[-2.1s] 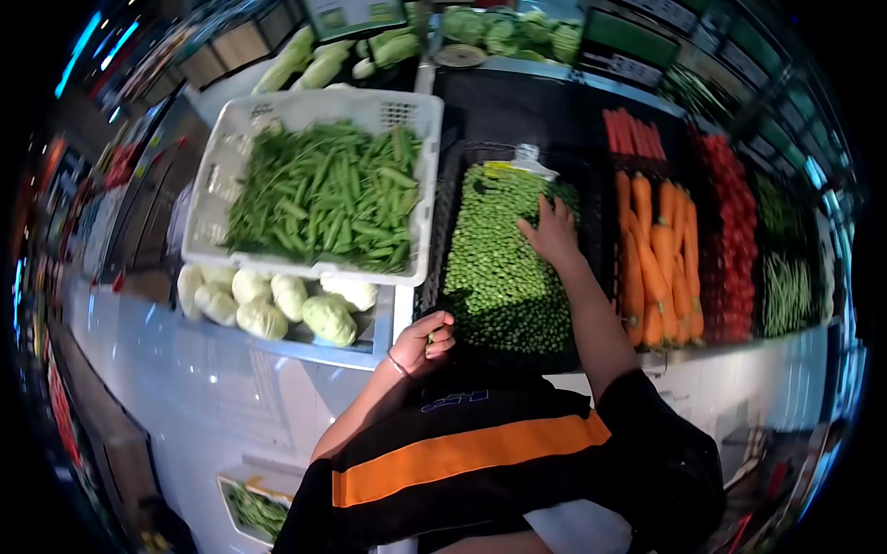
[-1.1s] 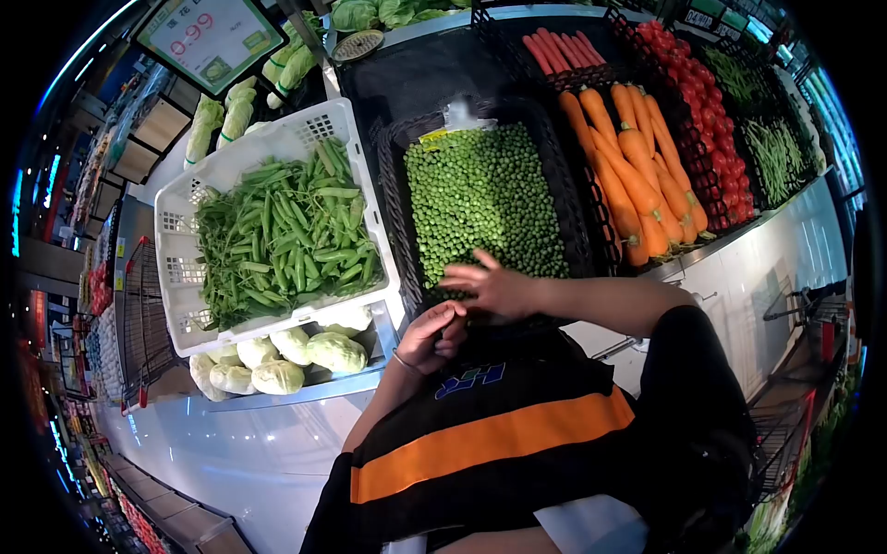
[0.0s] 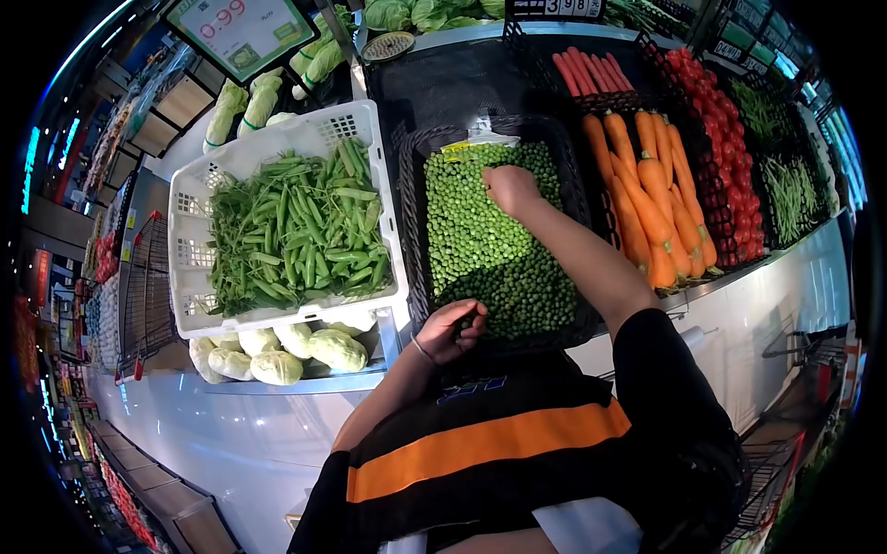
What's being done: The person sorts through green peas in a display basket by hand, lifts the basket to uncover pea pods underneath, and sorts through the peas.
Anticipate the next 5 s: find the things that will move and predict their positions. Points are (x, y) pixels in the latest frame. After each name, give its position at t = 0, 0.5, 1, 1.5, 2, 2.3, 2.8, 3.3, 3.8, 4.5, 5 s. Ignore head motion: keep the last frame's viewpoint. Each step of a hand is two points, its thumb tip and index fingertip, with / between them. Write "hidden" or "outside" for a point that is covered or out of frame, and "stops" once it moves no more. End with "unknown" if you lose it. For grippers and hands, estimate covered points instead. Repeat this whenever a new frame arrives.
handful of green peas: (463, 324) (464, 324) (464, 323) (464, 320) (463, 320) (463, 320) (462, 319) (460, 319) (458, 327) (431, 368) (417, 383)
right hand: (495, 187)/(499, 190) (490, 187)/(492, 188) (482, 191)/(477, 186) (499, 162)/(493, 165) (489, 215)/(487, 202) (488, 213)/(489, 201) (460, 235)/(468, 230) (500, 256)/(508, 226) (522, 233)/(524, 228) (513, 249)/(496, 225) (503, 277)/(493, 266)

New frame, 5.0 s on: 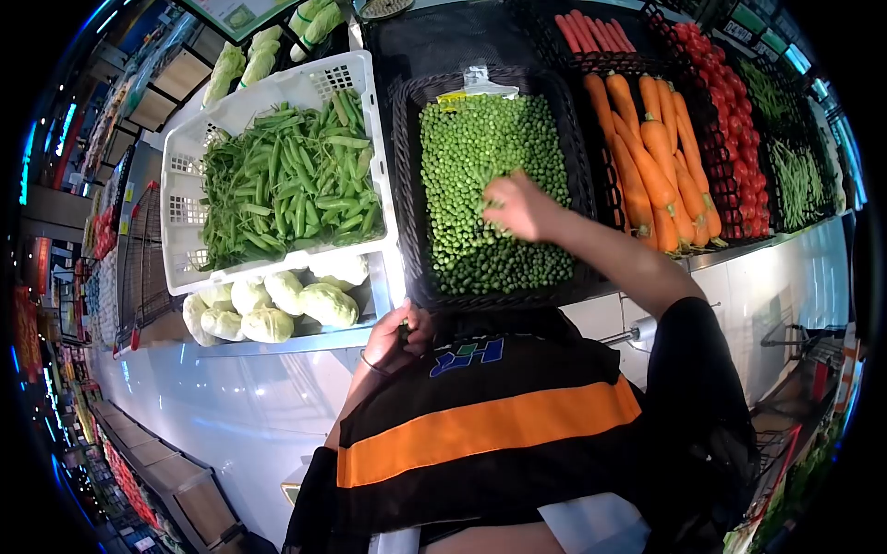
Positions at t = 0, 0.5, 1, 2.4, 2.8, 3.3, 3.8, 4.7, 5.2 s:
handful of green peas: (403, 332) (408, 322) (393, 321) hidden hidden (445, 261) (450, 266) (449, 271) (445, 262)
left hand: (404, 300)/(411, 325) (406, 295)/(418, 307) (392, 298)/(403, 296) (419, 285)/(435, 281) (434, 283)/(452, 282) (434, 228)/(450, 242) (449, 245)/(458, 251) (454, 249)/(464, 253) (442, 240)/(455, 245)
right hand: (498, 227)/(488, 216) (523, 196)/(519, 169) (499, 238)/(499, 195) (498, 132)/(495, 135) (481, 165)/(485, 161) (473, 174)/(470, 179) (472, 152)/(473, 146) (448, 161)/(449, 154) (448, 222)/(446, 204)

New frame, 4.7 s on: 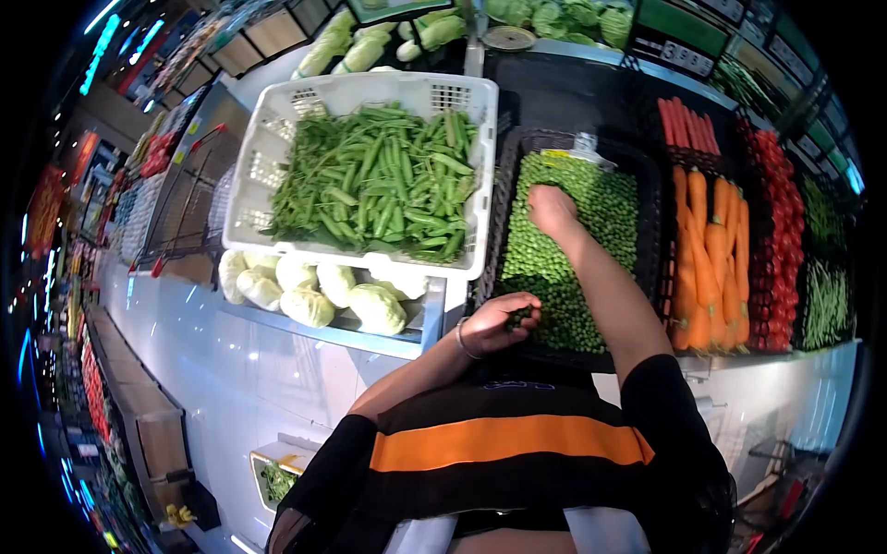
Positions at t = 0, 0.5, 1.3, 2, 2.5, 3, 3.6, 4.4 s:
handful of green peas: (518, 317) (516, 308) (484, 349) hidden hidden hidden (526, 289) (524, 295)
left hand: (529, 299)/(536, 305) (519, 287)/(529, 296) (494, 331)/(504, 345) (497, 329)/(506, 343) outside (530, 529)/(569, 533) (527, 262)/(538, 266) (526, 270)/(542, 278)
right hand: (537, 213)/(540, 207) (535, 274)/(537, 258) (578, 274)/(576, 250) (574, 294)/(585, 265) (568, 217)/(583, 222) (570, 215)/(572, 219) (544, 268)/(538, 256) (543, 272)/(545, 256)

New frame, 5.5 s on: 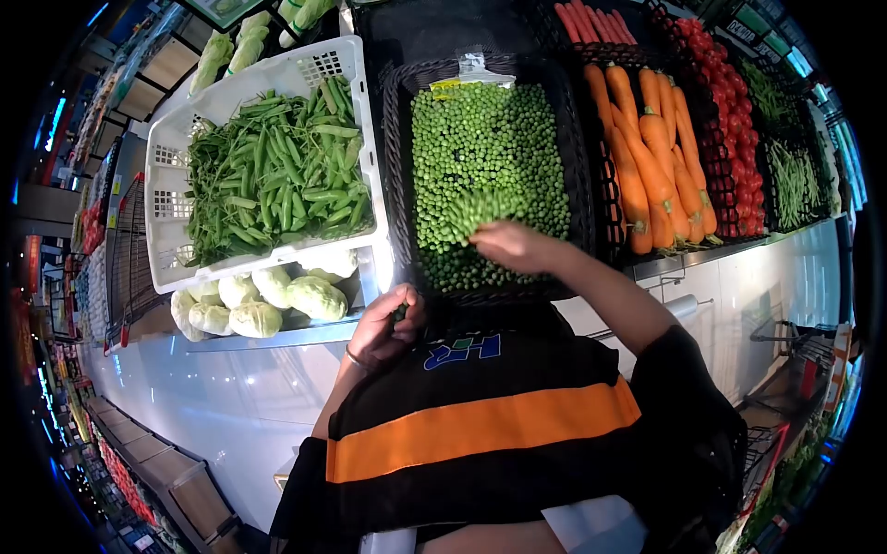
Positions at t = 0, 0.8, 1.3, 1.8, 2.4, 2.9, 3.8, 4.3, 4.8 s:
handful of green peas: (399, 313) (396, 320) (402, 313) (400, 307) (413, 302) (450, 261) (450, 260) (446, 254) (444, 267)
left hand: (401, 289)/(408, 304) (399, 299)/(411, 300) (409, 290)/(420, 291) (397, 277)/(407, 297) (418, 276)/(425, 291) (460, 240)/(467, 251) (459, 238)/(467, 248) (448, 228)/(459, 236) (449, 240)/(457, 260)
right hand: (480, 248)/(474, 244) (514, 224)/(507, 219) (505, 141)/(509, 117) (503, 223)/(486, 203) (518, 116)/(517, 109) (503, 122)/(503, 110) (486, 128)/(495, 126) (489, 142)/(505, 111) (469, 241)/(456, 209)

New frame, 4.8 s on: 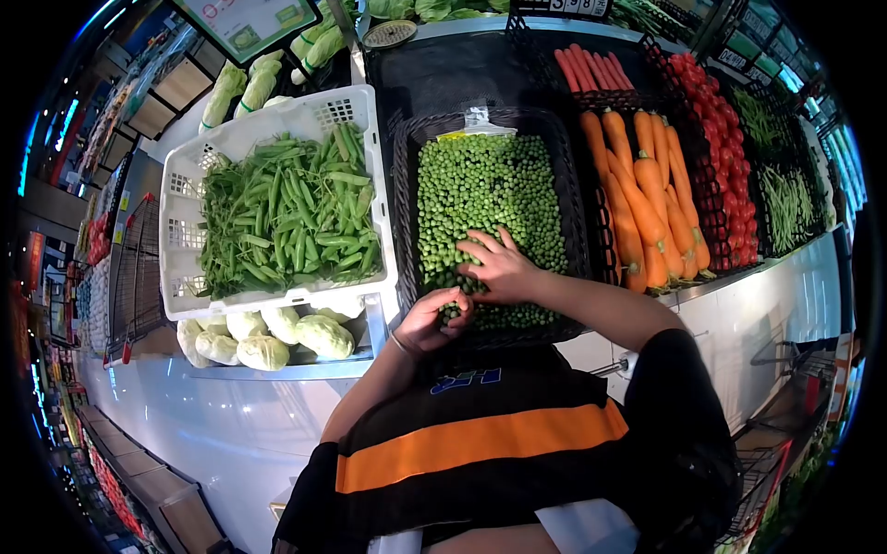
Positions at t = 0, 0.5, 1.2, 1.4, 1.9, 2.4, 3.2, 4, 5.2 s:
black wicker basket of shelled peas: (488, 224) (488, 224) (488, 224) (488, 224) (488, 224) (488, 224) (488, 224) (488, 224) (500, 157)
handful of green peas: (449, 313) (434, 332) (428, 352) (421, 359) (420, 356) (425, 351) (429, 338) (400, 358) hidden
left hand: (454, 288)/(461, 307) (433, 307)/(449, 325) (430, 329)/(442, 342) (425, 338)/(438, 346) (423, 335)/(436, 342) (431, 329)/(440, 341) (430, 315)/(443, 322) (399, 336)/(408, 348) (401, 216)/(416, 212)
right hand: (472, 288)/(461, 257) (464, 309)/(441, 285) (509, 269)/(504, 269) (468, 281)/(453, 271) (499, 247)/(488, 232) (481, 252)/(480, 249) (445, 291)/(437, 275) (504, 298)/(497, 262) (603, 179)/(605, 176)

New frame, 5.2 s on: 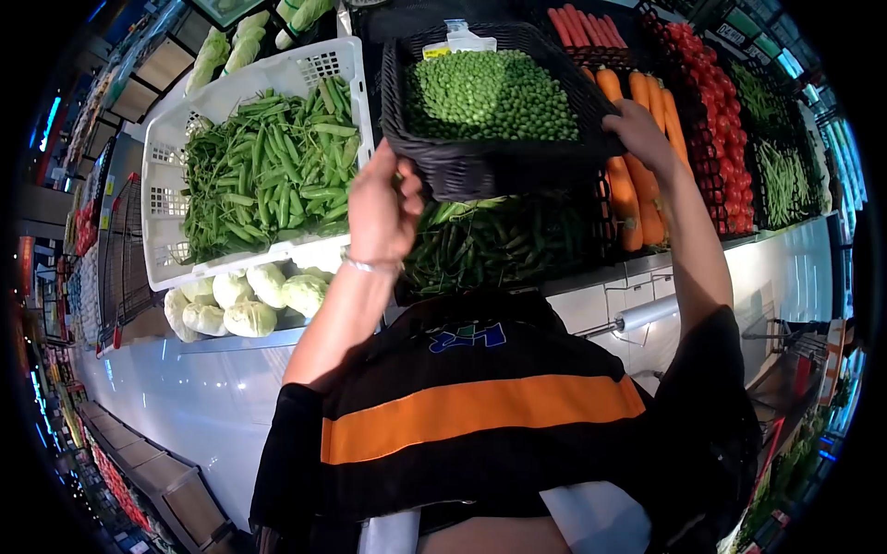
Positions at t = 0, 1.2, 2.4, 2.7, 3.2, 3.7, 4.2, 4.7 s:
black wicker basket of shelled peas: (492, 105) (463, 59) stops
handful of green peas: hidden (419, 276) (430, 254) (436, 262) (435, 252) (414, 242) (419, 241) (433, 249)
left hand: (389, 155)/(405, 151) (428, 250)/(436, 254) (438, 232)/(455, 231) (442, 238)/(458, 244) (438, 229)/(451, 236) (419, 220)/(430, 224) (423, 220)/(434, 225) (438, 229)/(446, 234)
right hand: (600, 126)/(602, 125) (549, 103)/(560, 76) (507, 110)/(501, 103) (517, 164)/(531, 136) (521, 153)/(509, 145) (448, 63)/(450, 63) (491, 30)/(486, 31) (534, 90)/(531, 90)

